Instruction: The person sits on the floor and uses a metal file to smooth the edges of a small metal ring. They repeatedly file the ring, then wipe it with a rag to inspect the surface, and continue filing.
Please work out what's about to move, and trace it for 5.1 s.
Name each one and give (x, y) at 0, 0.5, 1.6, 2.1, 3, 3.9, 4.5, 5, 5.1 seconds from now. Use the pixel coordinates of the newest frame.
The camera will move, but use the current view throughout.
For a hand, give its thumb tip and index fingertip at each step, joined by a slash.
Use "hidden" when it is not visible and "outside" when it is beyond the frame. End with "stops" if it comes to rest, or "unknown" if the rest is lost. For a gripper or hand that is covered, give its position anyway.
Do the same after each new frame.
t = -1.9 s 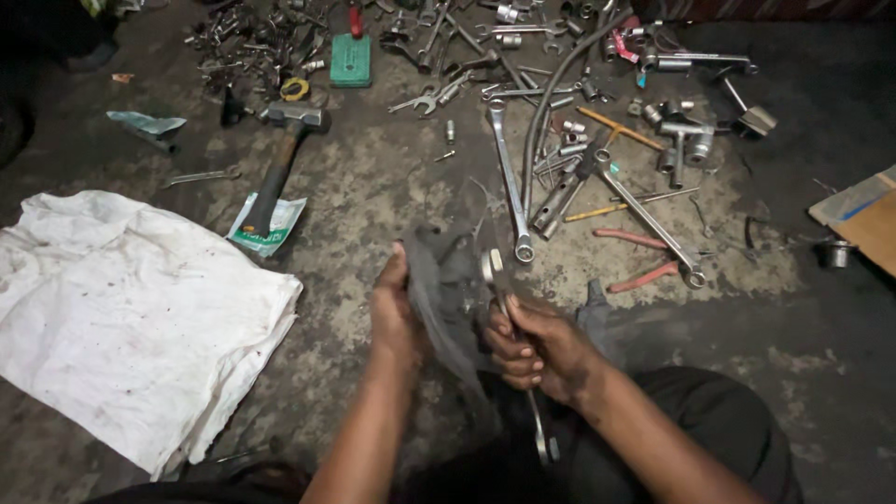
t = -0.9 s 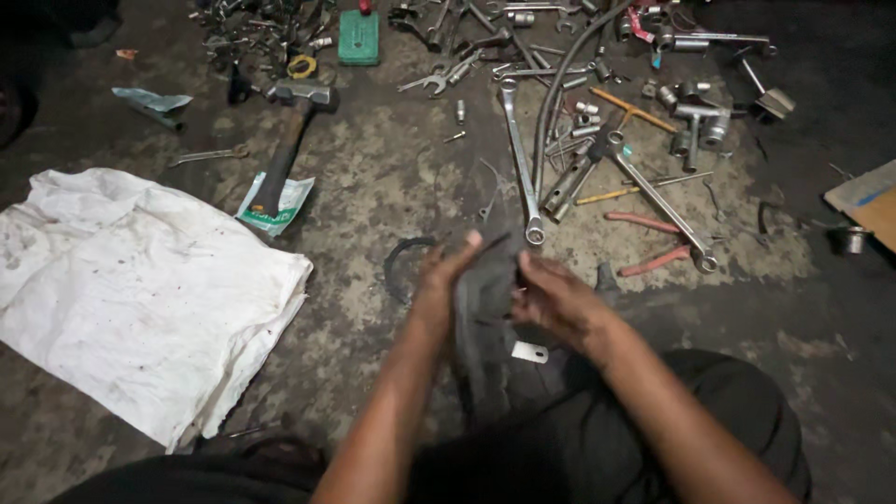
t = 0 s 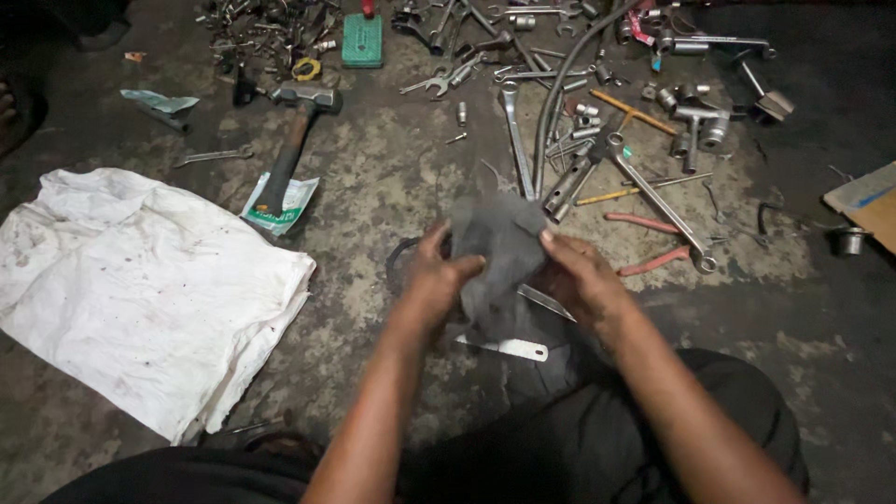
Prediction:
dark grey rag: (497, 259) (481, 300) (566, 219) (512, 230) (579, 230) (522, 248) (565, 252) (575, 245) (585, 246)
dark metal ring: (416, 270) (416, 270) (416, 270) (416, 270) (429, 276) (471, 238) (520, 239) (522, 226) (539, 233)
left hand: (479, 261)/(466, 220) (457, 244)/(447, 200) (543, 274)/(533, 242) (549, 288)/(560, 258) (394, 268)/(388, 256) (437, 210)/(441, 211) (484, 217)/(490, 209) (478, 211)/(485, 203) (501, 217)/(509, 209)
right hand: (551, 234)/(526, 242) (511, 300)/(477, 274) (543, 259)/(560, 226) (537, 275)/(529, 264) (608, 206)/(593, 200) (510, 231)/(502, 223) (583, 231)/(566, 228) (581, 252)/(580, 246) (592, 239)/(578, 242)

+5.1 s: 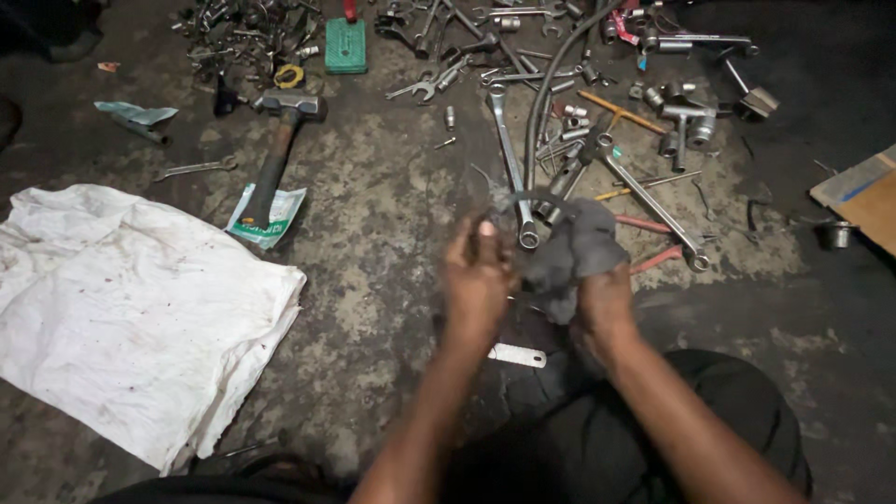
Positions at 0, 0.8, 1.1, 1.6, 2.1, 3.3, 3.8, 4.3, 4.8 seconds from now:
dark grey rag: (574, 252) (596, 241) (594, 239) (613, 242) (603, 246) (566, 256) (550, 254) (548, 284) (582, 241)
dark metal ring: (529, 244) (495, 226) (501, 229) (530, 249) (539, 257) (513, 256) (512, 256) (540, 265) (501, 249)
left hand: (490, 226)/(498, 217) (434, 211)/(445, 193) (442, 210)/(450, 192) (480, 228)/(487, 218) (494, 233)/(504, 226) (475, 222)/(485, 215) (479, 225)/(488, 221) (527, 247)/(536, 240) (451, 210)/(455, 212)
right hand: (581, 244)/(567, 248) (597, 230)/(584, 218) (570, 256)/(563, 238) (579, 243)/(575, 233) (589, 246)/(581, 237) (567, 251)/(548, 216) (570, 266)/(560, 258) (574, 249)/(550, 255) (642, 239)/(629, 238)

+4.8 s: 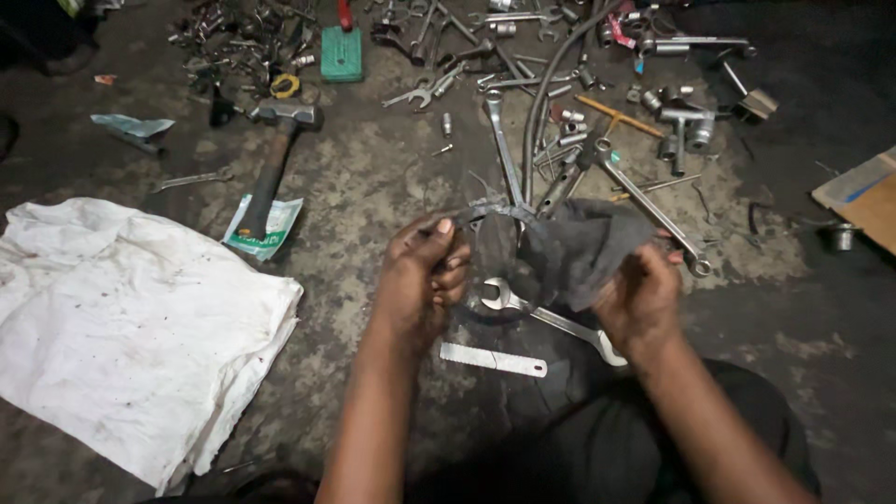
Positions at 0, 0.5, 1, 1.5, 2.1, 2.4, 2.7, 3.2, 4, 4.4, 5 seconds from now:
dark grey rag: (581, 252) (552, 278) (551, 252) (573, 270) (602, 256) (581, 269) (582, 246) (574, 274) (569, 277) (549, 254) (540, 255)
dark metal ring: (497, 263) (479, 227) (484, 230) (511, 236) (533, 281) (516, 272) (484, 258) (539, 271) (541, 254) (518, 252) (499, 260)
left hand: (447, 223)/(451, 225) (423, 216)/(431, 201) (449, 258)/(442, 248) (469, 256)/(475, 255) (481, 237)/(501, 240) (478, 229)/(482, 238) (447, 218)/(451, 226) (498, 240)/(509, 231) (493, 237)/(502, 225) (485, 246)/(494, 237) (470, 236)/(472, 239)
right hand: (641, 249)/(628, 249) (556, 282)/(543, 247) (555, 278)/(548, 254) (592, 230)/(548, 238) (601, 263)/(602, 253) (602, 233)/(574, 235) (573, 282)/(564, 263) (582, 233)/(560, 237) (597, 264)/(584, 268) (576, 262)/(568, 260) (562, 259)/(565, 264)

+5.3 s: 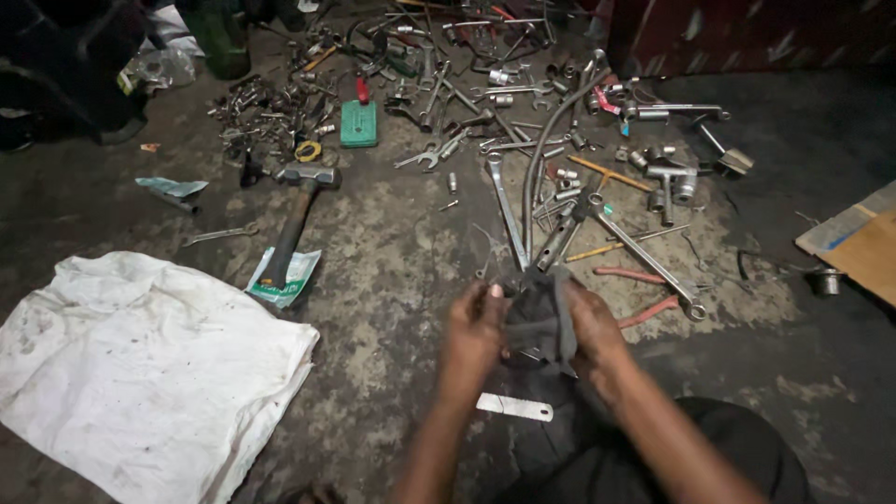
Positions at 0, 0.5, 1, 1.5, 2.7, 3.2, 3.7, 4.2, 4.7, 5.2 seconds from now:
dark grey rag: (540, 319) (564, 300) (531, 335) (536, 344) (554, 315) hidden hidden hidden (472, 484) (472, 484)
dark metal ring: (529, 311) (484, 292) (492, 284) (491, 296) (421, 285) (418, 300) (410, 318) (403, 336) (412, 342) (420, 348)
small reddish sandpaper piece: hidden hidden hidden hidden hidden hidden hidden (546, 284) (506, 376) (464, 354)
left hand: (498, 292)/(502, 293) (429, 271)/(438, 286) (448, 279)/(456, 280) (451, 280)/(459, 287) (380, 266)/(397, 283) (434, 299)/(443, 286) (365, 344)/(374, 311) (425, 358)/(372, 315) (439, 412)/(403, 321) (432, 384)/(400, 316)
right hand: (566, 293)/(551, 299) (572, 287)/(569, 285) (533, 302)/(533, 309) (553, 282)/(548, 315) (575, 323)/(567, 303) (531, 264)/(518, 252) (569, 183)/(574, 180) (554, 251)/(550, 267) (499, 374)/(497, 369) (462, 349)/(455, 345)

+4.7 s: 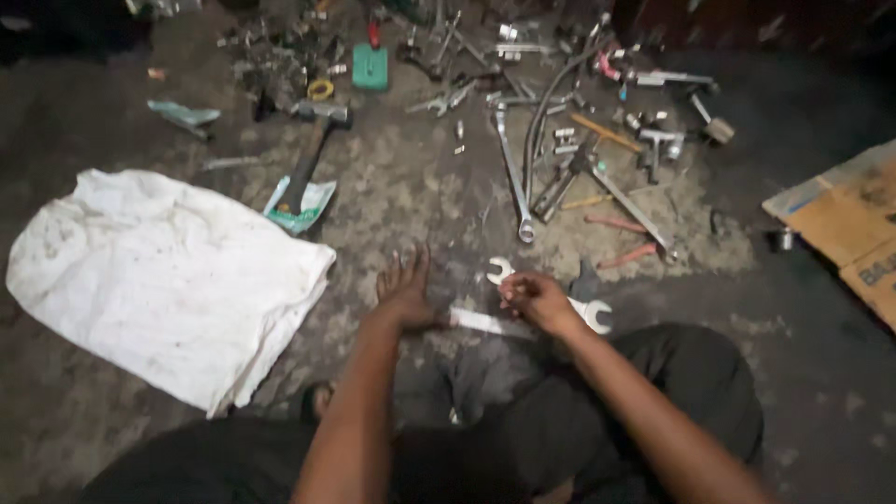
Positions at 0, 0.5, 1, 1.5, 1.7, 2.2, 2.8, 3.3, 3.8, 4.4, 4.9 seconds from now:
dark metal ring: (428, 262) (434, 269) (435, 271) (438, 277) (441, 276) (439, 281) (442, 274) stops
small reddish sandpaper piece: (510, 294) (473, 275) (447, 288) (466, 288) (456, 297) (467, 275) (468, 280) (461, 292) (452, 303) (469, 284) (469, 282)
left hand: (451, 322)/(419, 245) (444, 300)/(415, 242) (442, 302)/(416, 241) (447, 306)/(422, 244) stops
right hand: (504, 291)/(502, 288) (472, 271)/(465, 268) (448, 302)/(443, 288) (478, 277)/(476, 285) (464, 312)/(458, 300) (478, 283)/(469, 266) (468, 285)/(470, 278) (469, 305)/(465, 294) (461, 314)/(452, 297) (476, 299)/(472, 289) (478, 296)/(470, 282)

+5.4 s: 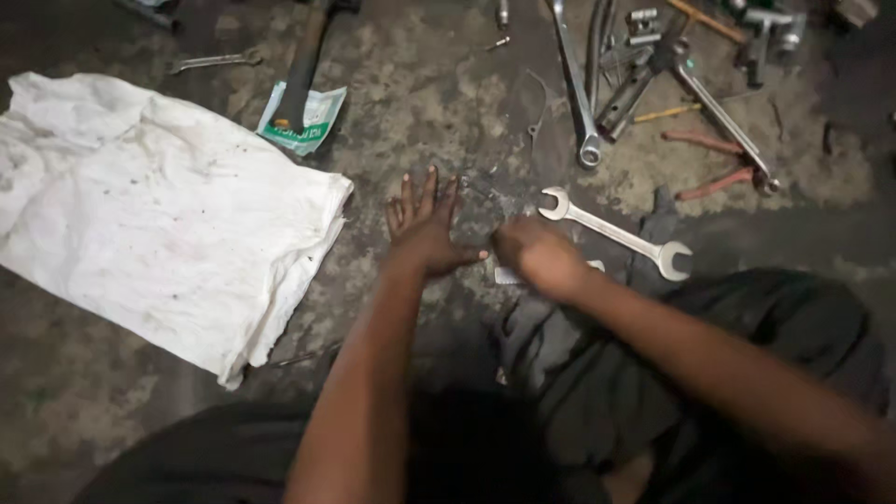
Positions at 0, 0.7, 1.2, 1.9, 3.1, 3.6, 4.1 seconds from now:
flat serrated metal blade: (532, 273) (551, 272) (535, 273) stops
small reddish sandpaper piece: (498, 241) (495, 255) (525, 215) (501, 237) (500, 242) (530, 187) (517, 184)
right hand: (507, 259)/(503, 249) (506, 275)/(499, 262) (529, 218)/(525, 210) (497, 235)/(506, 240) (498, 238)/(504, 236) (539, 188)/(534, 182) (531, 197)/(542, 192)

